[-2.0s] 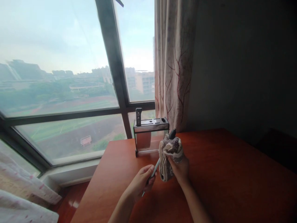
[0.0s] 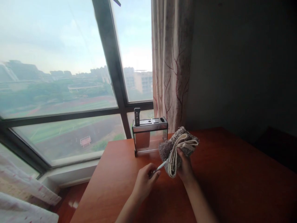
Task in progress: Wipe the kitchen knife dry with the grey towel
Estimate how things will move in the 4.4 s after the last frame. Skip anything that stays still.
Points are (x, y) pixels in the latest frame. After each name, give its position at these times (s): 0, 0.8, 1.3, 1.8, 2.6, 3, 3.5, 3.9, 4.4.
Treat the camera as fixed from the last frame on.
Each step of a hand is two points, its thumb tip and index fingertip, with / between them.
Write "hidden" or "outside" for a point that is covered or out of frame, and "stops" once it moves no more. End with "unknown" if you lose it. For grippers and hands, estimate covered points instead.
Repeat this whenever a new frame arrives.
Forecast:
black-handled knife sharpening steel: (162, 165) (163, 167) (165, 170) (161, 166) (160, 162) (163, 167) (158, 161) (162, 167) (160, 167)
folded grey towel: (177, 150) (178, 151) (178, 152) (177, 150) (176, 150) (175, 151) (174, 151) (175, 152) (171, 154)
left hand: (160, 171)/(157, 176) (162, 172)/(161, 180) (162, 172)/(163, 184) (156, 168)/(156, 176) (155, 168)/(156, 169) (158, 169)/(161, 179) (154, 168)/(154, 168) (160, 170)/(161, 179) (159, 168)/(159, 180)
right hand: (177, 148)/(178, 144) (179, 148)/(178, 143) (179, 149)/(178, 145) (179, 148)/(178, 144) (175, 147)/(175, 146) (176, 149)/(176, 145) (172, 149)/(174, 146) (177, 152)/(176, 147) (171, 153)/(171, 147)

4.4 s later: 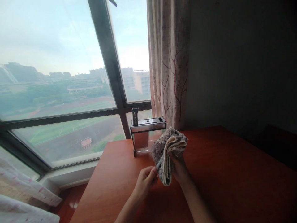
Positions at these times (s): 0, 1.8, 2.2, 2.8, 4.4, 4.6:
folded grey towel: (169, 154) (166, 158) (166, 162) (174, 152) (179, 151) (179, 151)
left hand: (157, 168)/(157, 180) (155, 168)/(157, 177) (155, 169)/(159, 180) (155, 168)/(156, 170) (156, 170)/(156, 180) (156, 171)/(158, 183)
right hand: (169, 153)/(169, 147) (169, 159)/(167, 156) (169, 161)/(164, 163) (181, 150)/(175, 147) (184, 147)/(176, 144) unknown

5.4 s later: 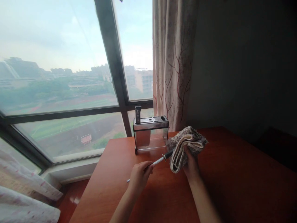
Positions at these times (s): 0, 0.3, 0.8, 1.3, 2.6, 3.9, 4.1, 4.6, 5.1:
black-handled knife sharpening steel: (157, 162) (160, 165) (153, 158) (156, 161) (162, 167) (163, 173) (163, 168) (157, 163) (163, 167)
folded grey towel: (185, 148) (185, 149) (181, 148) (182, 149) (183, 149) (173, 155) stops
left hand: (154, 165)/(154, 171) (157, 167)/(158, 175) (148, 163)/(149, 160) (152, 165)/(153, 165) (159, 168)/(160, 178) (161, 170)/(164, 185) (162, 168)/(161, 180) (156, 166)/(156, 167) (162, 169)/(162, 181)
right hand: (185, 146)/(187, 141) (186, 147)/(184, 142) (179, 145)/(181, 142) (182, 145)/(182, 142) (185, 146)/(182, 143) (177, 151)/(174, 150) (175, 151)/(174, 148) (174, 149)/(173, 146) (177, 150)/(174, 147)

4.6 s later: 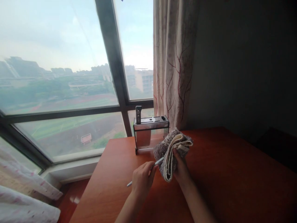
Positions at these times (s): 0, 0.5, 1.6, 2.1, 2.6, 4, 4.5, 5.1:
black-handled knife sharpening steel: (158, 163) (164, 168) (163, 167) (164, 165) (169, 173) (166, 167) (166, 165) (161, 165)
folded grey towel: (173, 153) (174, 154) (180, 151) (182, 151) (184, 154) (176, 153) (176, 152) (177, 150)
left hand: (156, 167)/(156, 167) (163, 170)/(162, 181) (162, 172)/(161, 178) (162, 170)/(162, 179) (167, 177)/(171, 187) (164, 169)/(163, 177) (163, 168)/(162, 177) (163, 169)/(162, 172)
right hand: (174, 150)/(174, 146) (177, 150)/(174, 148) (183, 147)/(178, 144) (186, 146)/(180, 142) (192, 147)/(178, 146) (178, 149)/(177, 148) unknown

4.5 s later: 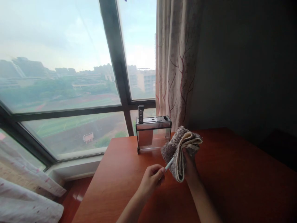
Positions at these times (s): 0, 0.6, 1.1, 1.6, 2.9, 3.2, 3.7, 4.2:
black-handled knife sharpening steel: (168, 165) (163, 164) (168, 167) (167, 162) (165, 161) (161, 157) (157, 154) (165, 167)
folded grey towel: (178, 152) (179, 150) (181, 153) (185, 149) (180, 151) (182, 150) (185, 149) (176, 154)
left hand: (165, 167)/(164, 176) (165, 168)/(164, 171) (166, 170)/(169, 182) (166, 169)/(164, 175) (162, 166)/(162, 171) (157, 164)/(157, 164) (154, 162)/(156, 161) (163, 165)/(162, 176)

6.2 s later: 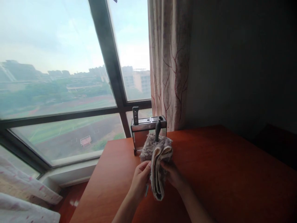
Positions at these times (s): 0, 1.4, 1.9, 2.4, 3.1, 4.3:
black-handled knife sharpening steel: (153, 158) (171, 153) (169, 156) (166, 158) (158, 159) (160, 157)
folded grey towel: (157, 162) (168, 157) (167, 160) (163, 168) (160, 172) hidden
left hand: (153, 164)/(155, 169) (163, 179)/(163, 185) (168, 193)/(169, 196) (146, 151)/(149, 147) (159, 145)/(159, 140) (158, 136)/(156, 133)
right hand: (161, 162)/(159, 156) (172, 150)/(169, 148) (170, 152)/(168, 149) (164, 158)/(160, 153) (159, 162)/(157, 155) unknown

